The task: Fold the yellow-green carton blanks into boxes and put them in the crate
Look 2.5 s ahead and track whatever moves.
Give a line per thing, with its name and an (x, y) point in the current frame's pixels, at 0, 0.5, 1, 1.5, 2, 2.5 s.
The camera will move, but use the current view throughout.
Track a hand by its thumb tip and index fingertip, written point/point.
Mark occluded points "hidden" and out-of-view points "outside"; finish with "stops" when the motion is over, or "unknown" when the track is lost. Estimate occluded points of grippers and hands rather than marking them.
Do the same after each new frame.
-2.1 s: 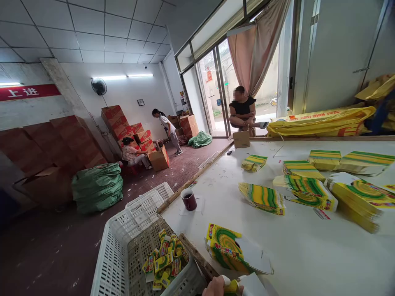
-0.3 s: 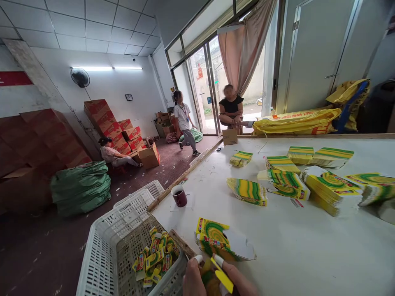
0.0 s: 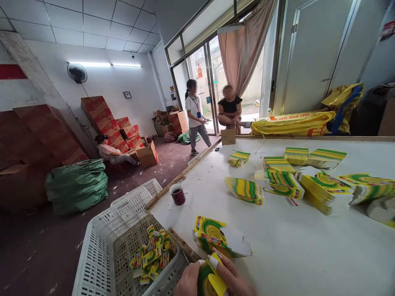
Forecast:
yellow-green carton: (210, 281) (207, 276) (204, 270) (211, 276) (209, 273) (205, 272)

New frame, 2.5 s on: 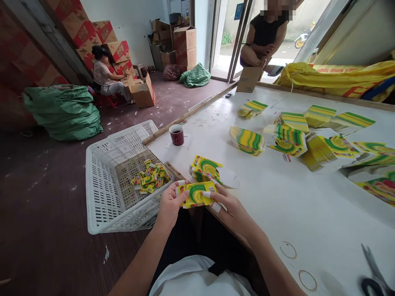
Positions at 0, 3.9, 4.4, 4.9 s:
yellow-green carton: (210, 168) (205, 191) (194, 191) (192, 199)
right hand: (212, 202)/(202, 194) (200, 194)/(194, 188) (200, 193)/(191, 181) (205, 207)/(200, 204)

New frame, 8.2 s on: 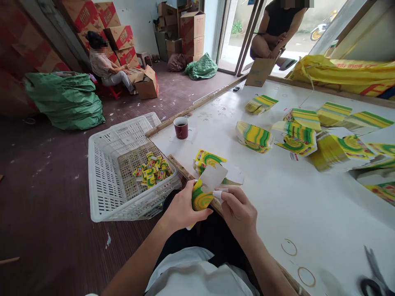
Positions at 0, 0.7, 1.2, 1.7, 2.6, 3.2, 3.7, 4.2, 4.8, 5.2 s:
yellow-green carton: (204, 191) (209, 204) (212, 203) (210, 201) (204, 200) (199, 192) (198, 194) (198, 191) (202, 191) (201, 189)
left hand: (211, 211)/(201, 186) (214, 215)/(205, 188) (209, 215)/(210, 198) (202, 215)/(207, 192) (201, 213)/(202, 192) (198, 200)/(189, 180) (196, 191)/(188, 182) (195, 188)/(189, 181) stops
right hand: (221, 196)/(212, 198) (211, 196)/(200, 195) (214, 193)/(205, 191) (212, 197)/(200, 185) (214, 207)/(205, 203) (207, 198)/(203, 181) (210, 201)/(205, 198) (209, 198)/(206, 196) (214, 199)/(214, 176) (215, 193)/(210, 183)

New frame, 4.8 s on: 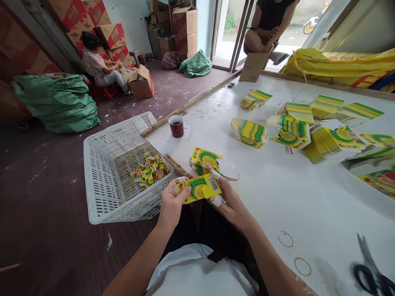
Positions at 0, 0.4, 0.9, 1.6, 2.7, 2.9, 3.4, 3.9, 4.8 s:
left hand: (193, 186)/(187, 179) (193, 185)/(187, 177) (192, 185)/(187, 177) (195, 186)/(189, 179) (195, 188)/(190, 181) (201, 196)/(194, 184) (202, 193)/(198, 185) (198, 193)/(195, 183) (200, 196)/(196, 184)
right hand: (211, 195)/(210, 172) (212, 189)/(207, 179) (212, 189)/(205, 178) (211, 191)/(204, 189) (223, 179)/(219, 181) (216, 183)/(215, 186) (219, 187)/(215, 197) (214, 192)/(211, 195) (216, 190)/(216, 196)

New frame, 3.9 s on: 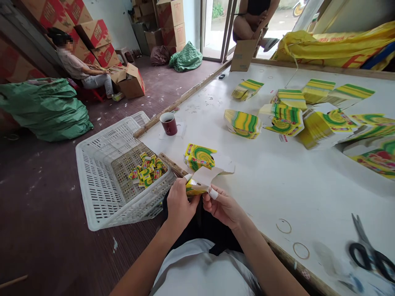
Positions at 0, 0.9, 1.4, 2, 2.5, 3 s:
yellow-green carton: (199, 183) (200, 185) (199, 188) (200, 190) (205, 197) (201, 192)
left hand: (194, 191)/(190, 181) (197, 193)/(191, 182) (208, 203)/(199, 184) (208, 205)/(193, 174) (200, 208)/(199, 189) (202, 202)/(190, 179)
right hand: (209, 189)/(207, 192) (210, 187)/(212, 192) (210, 189)/(211, 192) (209, 190)/(206, 183) (205, 194)/(200, 186) (208, 194)/(199, 179)

